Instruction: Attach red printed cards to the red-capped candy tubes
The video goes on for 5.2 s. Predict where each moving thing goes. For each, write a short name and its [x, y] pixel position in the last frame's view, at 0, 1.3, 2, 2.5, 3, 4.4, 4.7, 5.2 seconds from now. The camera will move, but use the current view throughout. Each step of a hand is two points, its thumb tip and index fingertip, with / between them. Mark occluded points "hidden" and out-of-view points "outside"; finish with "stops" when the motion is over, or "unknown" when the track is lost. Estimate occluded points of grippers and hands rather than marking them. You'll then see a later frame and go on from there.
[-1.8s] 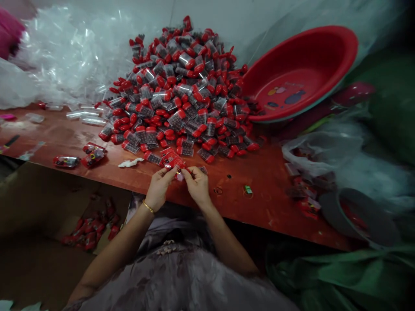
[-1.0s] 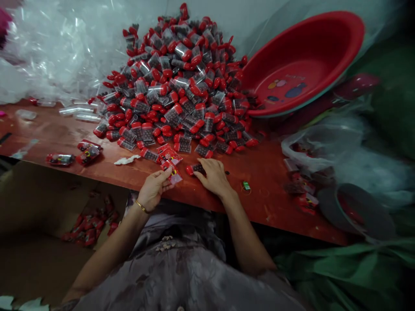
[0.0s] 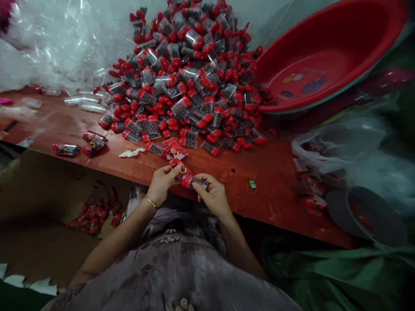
red-capped candy tube: [195, 182] [194, 173] [105, 173] hidden hidden hidden hidden hidden
red printed card sleeve: [181, 171] [184, 165] [103, 172] hidden hidden hidden hidden hidden
red-capped candy tube: [211, 149] [211, 149] [211, 145] hidden hidden [203, 174] [206, 182] [204, 181]
red printed card sleeve: hidden hidden hidden hidden [175, 152] [177, 165] [180, 164] [185, 168]
left hand: [184, 165]/[182, 169] [196, 168]/[196, 169] [106, 174]/[119, 172] [168, 165]/[166, 154] [175, 155]/[173, 153] [182, 160]/[179, 162] [186, 157]/[183, 161] [194, 167]/[190, 171]
right hand: [193, 183]/[193, 180] [194, 180]/[195, 177] [205, 156]/[207, 146] [176, 156]/[172, 148] [177, 158]/[173, 151] [205, 177]/[199, 168] [203, 186]/[205, 177] [202, 186]/[202, 175]

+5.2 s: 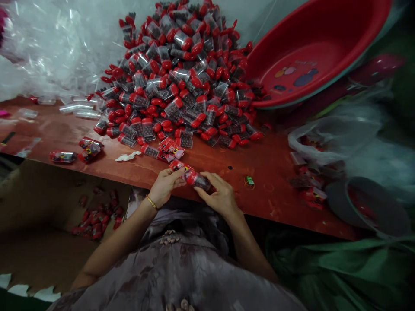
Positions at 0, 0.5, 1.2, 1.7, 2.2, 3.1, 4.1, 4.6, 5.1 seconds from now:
red-capped candy tube: [198, 181] [198, 186] [203, 180] [201, 177] [194, 174] [190, 168] [201, 170] stops
red printed card sleeve: [180, 169] [183, 169] [190, 167] [189, 165] [186, 165] [186, 159] [200, 166] stops
left hand: [188, 167]/[185, 172] [188, 165]/[186, 171] [200, 173]/[197, 176] [201, 169]/[202, 169] [197, 165]/[196, 164] [198, 169]/[198, 169] [198, 176]/[202, 172] [199, 178]/[203, 170] [196, 178]/[202, 170]
right hand: [198, 186]/[198, 174] [199, 191]/[197, 180] [197, 182]/[198, 173] [190, 181]/[194, 171] [194, 181]/[191, 181] [191, 178]/[191, 185] [206, 173]/[203, 174] [205, 175]/[202, 175] [198, 179]/[197, 169]

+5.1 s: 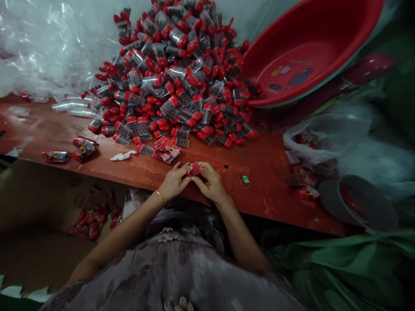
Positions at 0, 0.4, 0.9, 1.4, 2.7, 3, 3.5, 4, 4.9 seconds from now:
red-capped candy tube: [194, 171] [194, 172] [192, 170] [192, 170] [187, 173] [188, 172] [190, 177] [186, 181] [184, 178]
red printed card sleeve: [195, 168] [196, 169] [193, 168] [192, 167] [189, 169] [189, 169] [188, 167] stops
left hand: [191, 177]/[197, 169] [190, 178]/[194, 169] [186, 177]/[190, 167] [185, 179]/[187, 169] [190, 175]/[193, 166] [192, 175]/[193, 170] [193, 177]/[193, 176] [186, 182]/[189, 175] [184, 181]/[185, 175]
right hand: [193, 177]/[192, 168] [192, 178]/[189, 170] [190, 176]/[189, 173] [189, 175]/[191, 177] [196, 172]/[195, 175] [196, 173]/[194, 172] [197, 172]/[194, 174] [196, 177]/[191, 178] [194, 178]/[190, 177]

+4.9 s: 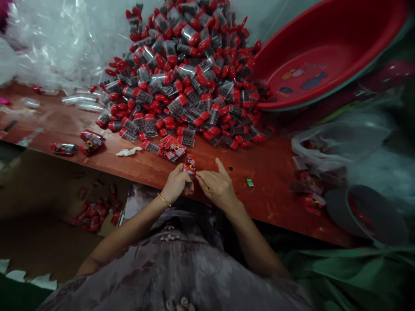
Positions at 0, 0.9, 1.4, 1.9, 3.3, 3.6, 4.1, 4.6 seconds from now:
red-capped candy tube: [189, 177] [196, 170] [200, 166] [194, 170] [195, 173] [198, 172] [204, 170] [204, 170]
red printed card sleeve: [190, 166] [198, 164] [202, 163] [194, 171] [181, 153] [183, 155] [195, 166] [195, 161]
right hand: [199, 177]/[195, 177] [191, 196]/[191, 203] [200, 170]/[196, 167] [194, 176]/[191, 172] [194, 177]/[193, 175] [198, 174]/[199, 170] [204, 164]/[201, 162] [200, 167]/[199, 162]

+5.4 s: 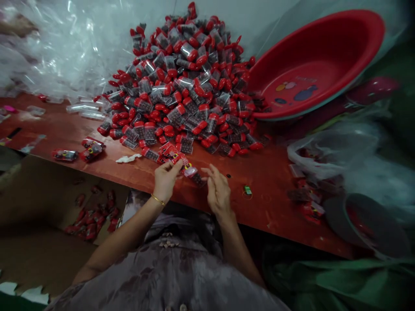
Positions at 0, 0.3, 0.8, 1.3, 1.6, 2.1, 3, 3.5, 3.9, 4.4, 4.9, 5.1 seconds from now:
red-capped candy tube: [198, 179] [198, 180] [208, 179] [206, 182] [207, 187] [205, 188] [202, 181] [201, 181] [207, 181] [208, 178] [206, 180] [205, 182]
red printed card sleeve: [186, 166] [186, 167] [188, 167] [188, 166] [187, 166] [193, 173] [193, 169] [194, 168] [203, 169] [207, 176] [208, 179] [206, 182]
left hand: [187, 161]/[181, 169] [183, 159]/[177, 166] [187, 161]/[183, 166] [186, 162]/[183, 167] [186, 160]/[183, 166] [191, 166]/[192, 169] [202, 175]/[201, 176] [203, 173]/[206, 175] [205, 176]/[205, 177] [200, 182]/[206, 176] [196, 186]/[202, 176] [199, 188]/[204, 181]
right hand: [207, 179]/[206, 163] [195, 182]/[201, 176] [207, 180]/[205, 175] [214, 185]/[202, 186] [213, 188]/[204, 182] [209, 181]/[200, 187] [207, 180]/[198, 186] [207, 184]/[198, 181] [210, 185]/[203, 178] [202, 182]/[202, 180] [197, 186]/[200, 179] [195, 188]/[198, 176]

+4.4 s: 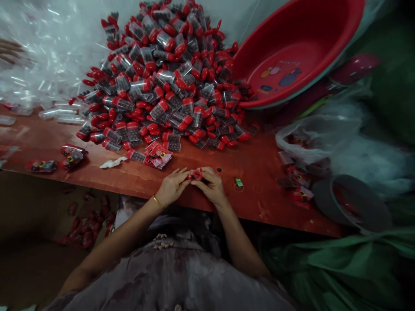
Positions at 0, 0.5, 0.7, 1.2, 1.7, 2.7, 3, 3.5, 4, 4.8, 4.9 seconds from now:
red-capped candy tube: [196, 176] [196, 178] [194, 181] [196, 179] [197, 177] [194, 181] [154, 184] [80, 168] stops
red printed card sleeve: [196, 174] [197, 176] [195, 180] [198, 178] [197, 174] [194, 180] [155, 181] [81, 167] stops
left hand: [189, 181]/[195, 173] [186, 185]/[192, 173] [189, 186]/[195, 178] [191, 188]/[196, 172] [195, 182]/[197, 175] [193, 188]/[195, 181] [161, 190]/[163, 190] [88, 170]/[61, 166] [121, 164]/[120, 167] [125, 166]/[121, 162] [133, 167]/[128, 160]
right hand: [191, 181]/[191, 178] [187, 184]/[189, 177] [184, 188]/[186, 174] [187, 183]/[189, 181] [202, 182]/[198, 179] [199, 184]/[195, 182] [202, 181]/[199, 177] [200, 180]/[196, 177] [176, 176]/[174, 168] [164, 157]/[164, 146] [165, 158]/[163, 149]

